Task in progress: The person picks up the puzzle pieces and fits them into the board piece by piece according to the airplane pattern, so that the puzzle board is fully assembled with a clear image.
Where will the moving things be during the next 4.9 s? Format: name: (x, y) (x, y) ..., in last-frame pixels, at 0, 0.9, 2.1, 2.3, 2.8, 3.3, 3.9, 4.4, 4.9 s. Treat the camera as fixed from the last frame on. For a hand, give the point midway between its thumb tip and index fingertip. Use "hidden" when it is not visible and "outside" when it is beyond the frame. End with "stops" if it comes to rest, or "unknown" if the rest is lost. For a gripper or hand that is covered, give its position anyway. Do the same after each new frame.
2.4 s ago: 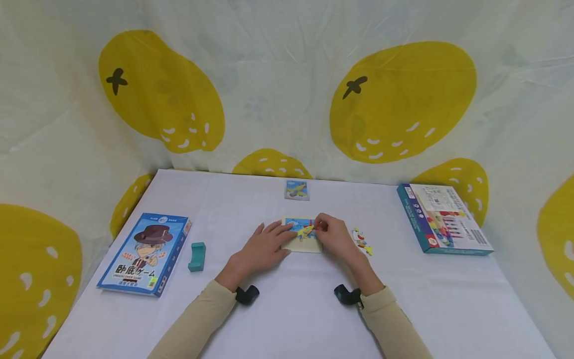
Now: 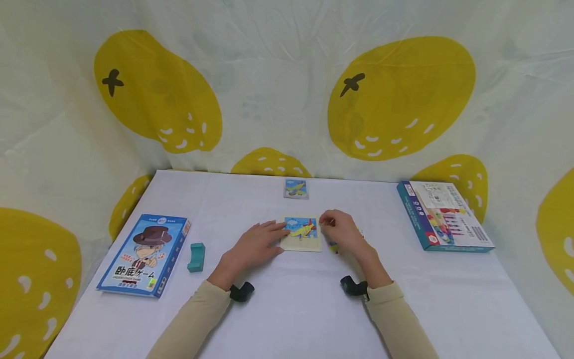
white puzzle piece with red patch: hidden (357, 231) (353, 228) (347, 228) (326, 229) (312, 239) (299, 242) (294, 242) (292, 241)
right hand: (328, 226) (358, 233) (355, 229) (350, 228) (332, 227) (317, 235) (304, 239) (300, 240) (297, 240)

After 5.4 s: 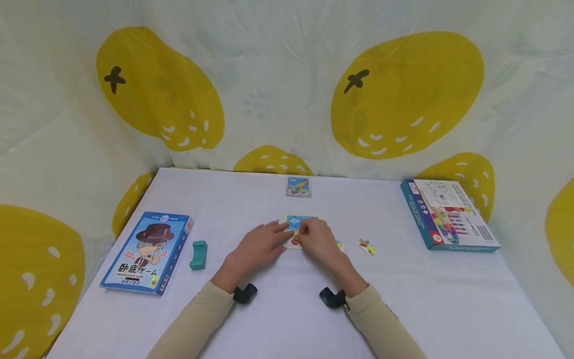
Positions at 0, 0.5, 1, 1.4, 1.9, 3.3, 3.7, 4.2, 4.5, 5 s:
yellow, red and white puzzle piece: (368, 246) (368, 246) (368, 247) (368, 247) (369, 247) (325, 236) (305, 238) stops
right hand: (303, 240) (316, 236) (346, 234) (364, 242) (374, 254) (332, 236) (314, 238) (308, 240) (308, 241) (314, 241)

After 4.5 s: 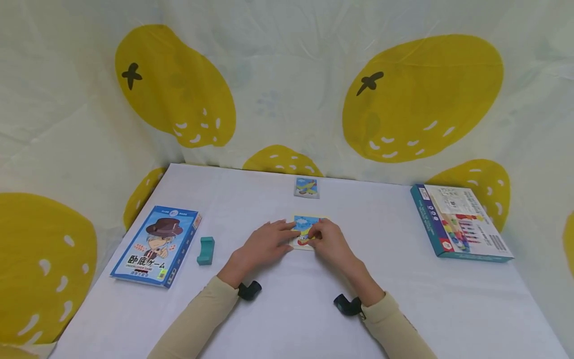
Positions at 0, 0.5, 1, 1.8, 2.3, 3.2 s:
yellow, blue and white corner puzzle piece: hidden hidden hidden (344, 248) (345, 247) (331, 241)
right hand: (314, 242) (321, 242) (325, 241) (350, 249) (350, 250) (340, 240)

